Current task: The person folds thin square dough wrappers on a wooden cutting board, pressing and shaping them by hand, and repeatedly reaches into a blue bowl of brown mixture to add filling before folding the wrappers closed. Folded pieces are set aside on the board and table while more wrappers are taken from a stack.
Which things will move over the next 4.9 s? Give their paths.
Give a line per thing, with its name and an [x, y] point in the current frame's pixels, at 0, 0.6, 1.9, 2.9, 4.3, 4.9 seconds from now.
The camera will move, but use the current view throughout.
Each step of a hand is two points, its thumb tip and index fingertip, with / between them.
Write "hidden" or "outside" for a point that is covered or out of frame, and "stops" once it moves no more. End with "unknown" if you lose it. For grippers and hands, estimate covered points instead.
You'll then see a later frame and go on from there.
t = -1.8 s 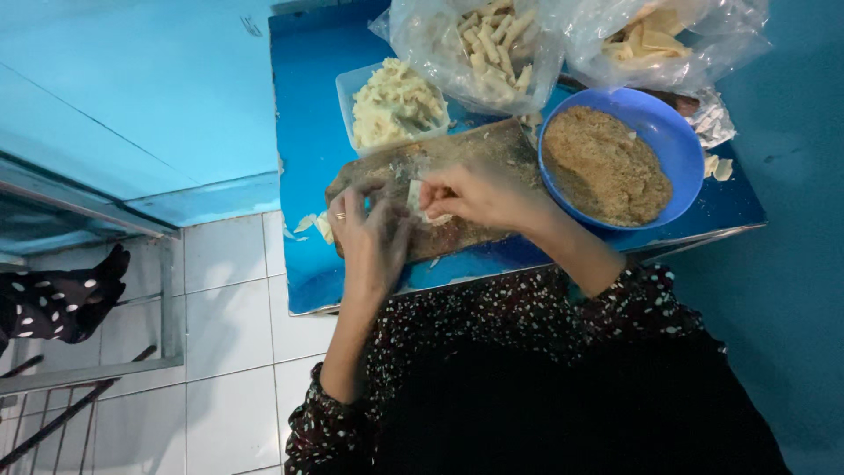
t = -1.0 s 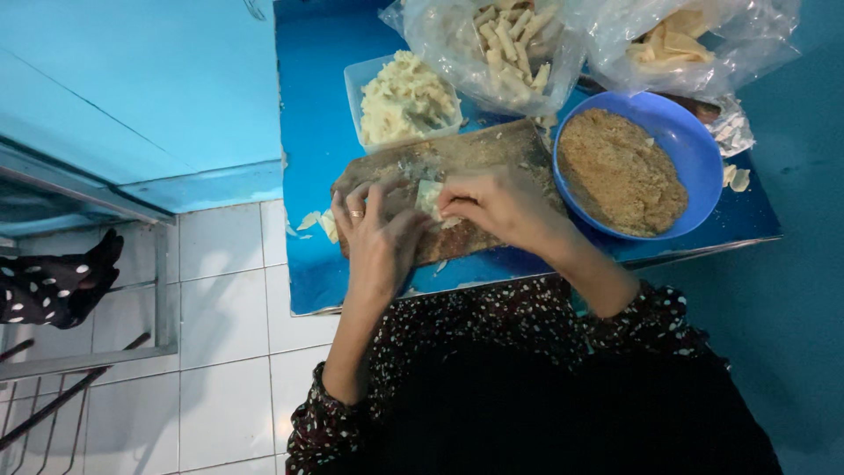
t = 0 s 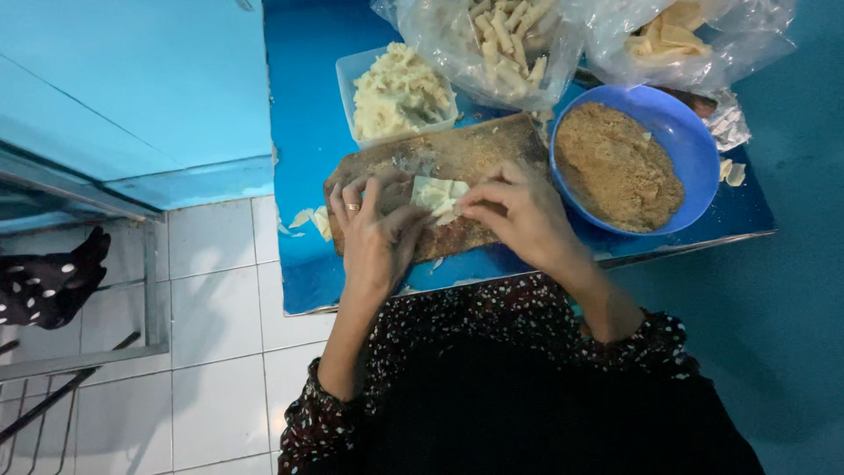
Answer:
thin pale dough wrapper: [437, 195] [433, 195] [427, 190] [417, 182] [441, 235] [453, 265]
left hand: [428, 222]/[423, 212] [428, 223]/[425, 214] [421, 211]/[414, 202] [422, 213]/[402, 173] [437, 245]/[441, 228] [442, 277]/[439, 263]
right hand: [467, 215]/[465, 201] [449, 220]/[453, 206] [441, 214]/[442, 199] [430, 185]/[425, 165] [468, 233]/[469, 193] [475, 256]/[469, 230]

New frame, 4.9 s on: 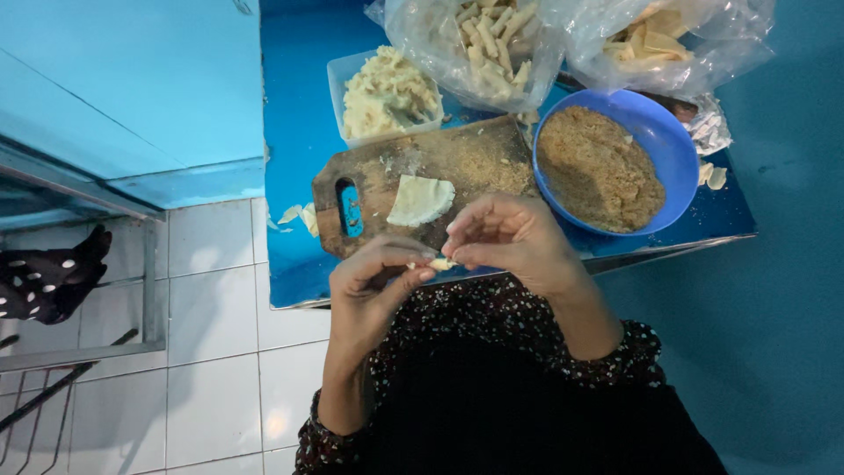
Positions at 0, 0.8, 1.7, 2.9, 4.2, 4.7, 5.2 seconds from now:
left hand: [429, 275]/[425, 262] [431, 273]/[426, 259] [431, 276]/[425, 265] [384, 212]/[363, 202] [403, 210]/[389, 201] [401, 213]/[396, 200] [399, 214]/[388, 203]
right hand: [462, 255]/[456, 230] [452, 272]/[452, 240] [458, 269]/[457, 246] [542, 53]/[528, 11] [431, 195]/[428, 163] [492, 166]/[489, 140] [572, 194]/[567, 167]

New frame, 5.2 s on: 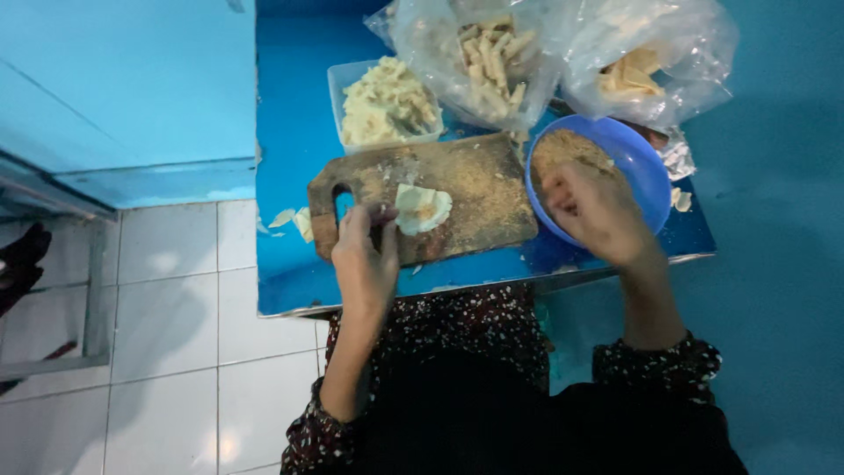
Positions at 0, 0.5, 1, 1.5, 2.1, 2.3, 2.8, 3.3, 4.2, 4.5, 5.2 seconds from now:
thin pale dough wrapper: [422, 208] [422, 208] [414, 202] [410, 200] [411, 204] [411, 202] [411, 200] [409, 196] [406, 201] [406, 201] [398, 191]
left hand: [390, 223]/[380, 211] [391, 225]/[379, 210] [411, 216]/[399, 196] [409, 215]/[395, 204] [406, 236]/[401, 225] [402, 230]/[398, 216] [405, 222]/[399, 213] [402, 218]/[400, 208] [403, 215]/[394, 206] [403, 220]/[397, 212] [344, 219]/[320, 197]
right hand: [553, 212]/[551, 186] [422, 200]/[424, 186] [432, 206]/[439, 193] [430, 205]/[437, 166] [434, 221]/[426, 212] [434, 237]/[428, 212] [428, 228]/[432, 211] [418, 213]/[422, 201] [420, 217]/[421, 208] [421, 214]/[418, 206] [402, 191]/[404, 168]

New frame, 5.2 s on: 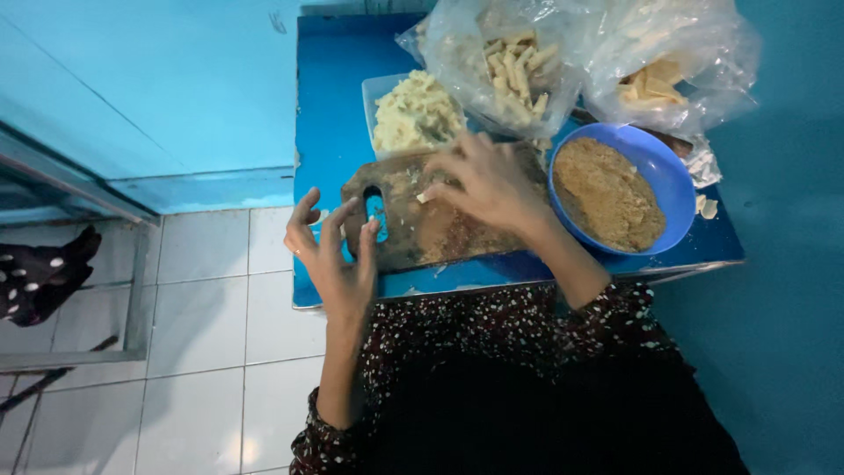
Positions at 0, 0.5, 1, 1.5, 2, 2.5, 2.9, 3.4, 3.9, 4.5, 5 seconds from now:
blue bowl of brown filling: [621, 189] [621, 189] [610, 184] [628, 179] [609, 190] [596, 200] [596, 196] [620, 182] stops
stack of dough wrappers: hidden hidden hidden hidden hidden hidden hidden hidden hidden [602, 199] [560, 261]
left hand: [374, 222]/[353, 201] [428, 214]/[416, 194] [570, 240]/[557, 218] [557, 250]/[562, 234] [544, 248]/[548, 228] [451, 234]/[450, 219] [398, 237]/[384, 218] [374, 243]/[354, 226] [379, 244]/[365, 221] [387, 240]/[377, 224] [400, 253]/[390, 239]
right hand: [428, 197]/[431, 176] [528, 80]/[509, 32] [656, 195]/[657, 215] [705, 189]/[702, 203] [667, 206]/[667, 191] [659, 206]/[660, 226] [666, 204]/[668, 224] [618, 130]/[631, 108] [619, 100]/[622, 96] [638, 206]/[624, 176] [583, 269]/[573, 256]

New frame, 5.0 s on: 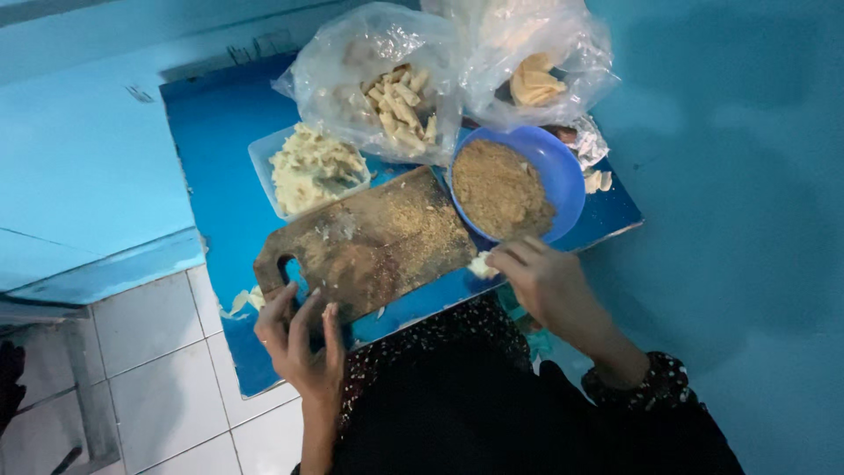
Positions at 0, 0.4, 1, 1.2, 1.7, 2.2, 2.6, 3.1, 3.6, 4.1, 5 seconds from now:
stack of dough wrappers: [484, 265] [499, 251] [414, 287] [388, 265] [412, 215] [381, 239] [360, 261] [384, 272] [373, 270] [356, 269] [350, 245]
left hand: [332, 304]/[317, 294] [334, 302]/[321, 293] [306, 308]/[295, 298] [297, 317]/[285, 309] [287, 321]/[275, 312] [330, 297]/[322, 273] [358, 273]/[348, 255] [385, 292]/[363, 254] [332, 279]/[339, 240] [348, 277]/[330, 244] [346, 257]/[352, 252]
right hand: [506, 268]/[494, 258] [523, 263]/[508, 255] [436, 302]/[432, 291] [411, 270]/[406, 261] [409, 235]/[416, 227] [404, 231]/[404, 225] [372, 308]/[354, 242] [383, 270]/[367, 228] [391, 262]/[377, 230] [375, 287]/[365, 214] [373, 263]/[358, 241]

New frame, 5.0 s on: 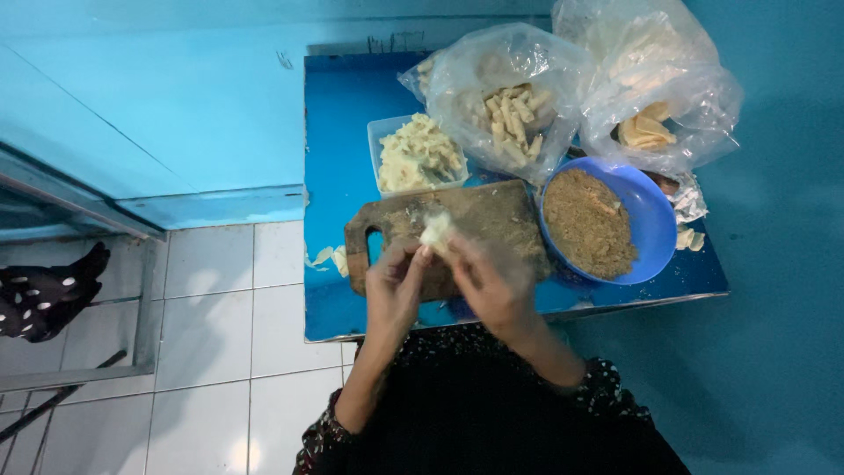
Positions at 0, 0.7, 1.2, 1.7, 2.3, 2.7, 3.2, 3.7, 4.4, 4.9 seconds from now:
stack of dough wrappers: [438, 236] [437, 252] [434, 255] [424, 254] [429, 257] [435, 260] [415, 266] [417, 269] [384, 281] [417, 280]
left hand: [429, 247]/[433, 245] [409, 260]/[432, 254] [424, 264]/[427, 258] [395, 271]/[417, 265] [424, 280]/[417, 262] [406, 290]/[344, 254] [405, 277]/[405, 260] [421, 280]/[406, 256] [368, 292]/[361, 272] [407, 291]/[394, 270]
right hand: [455, 259]/[453, 233] [450, 268]/[451, 254] [466, 254]/[469, 242] [441, 291]/[440, 269] [453, 259]/[444, 247] [464, 261]/[457, 236] [428, 302]/[427, 281] [438, 286]/[443, 274] [428, 279]/[423, 251] [436, 281]/[432, 271]

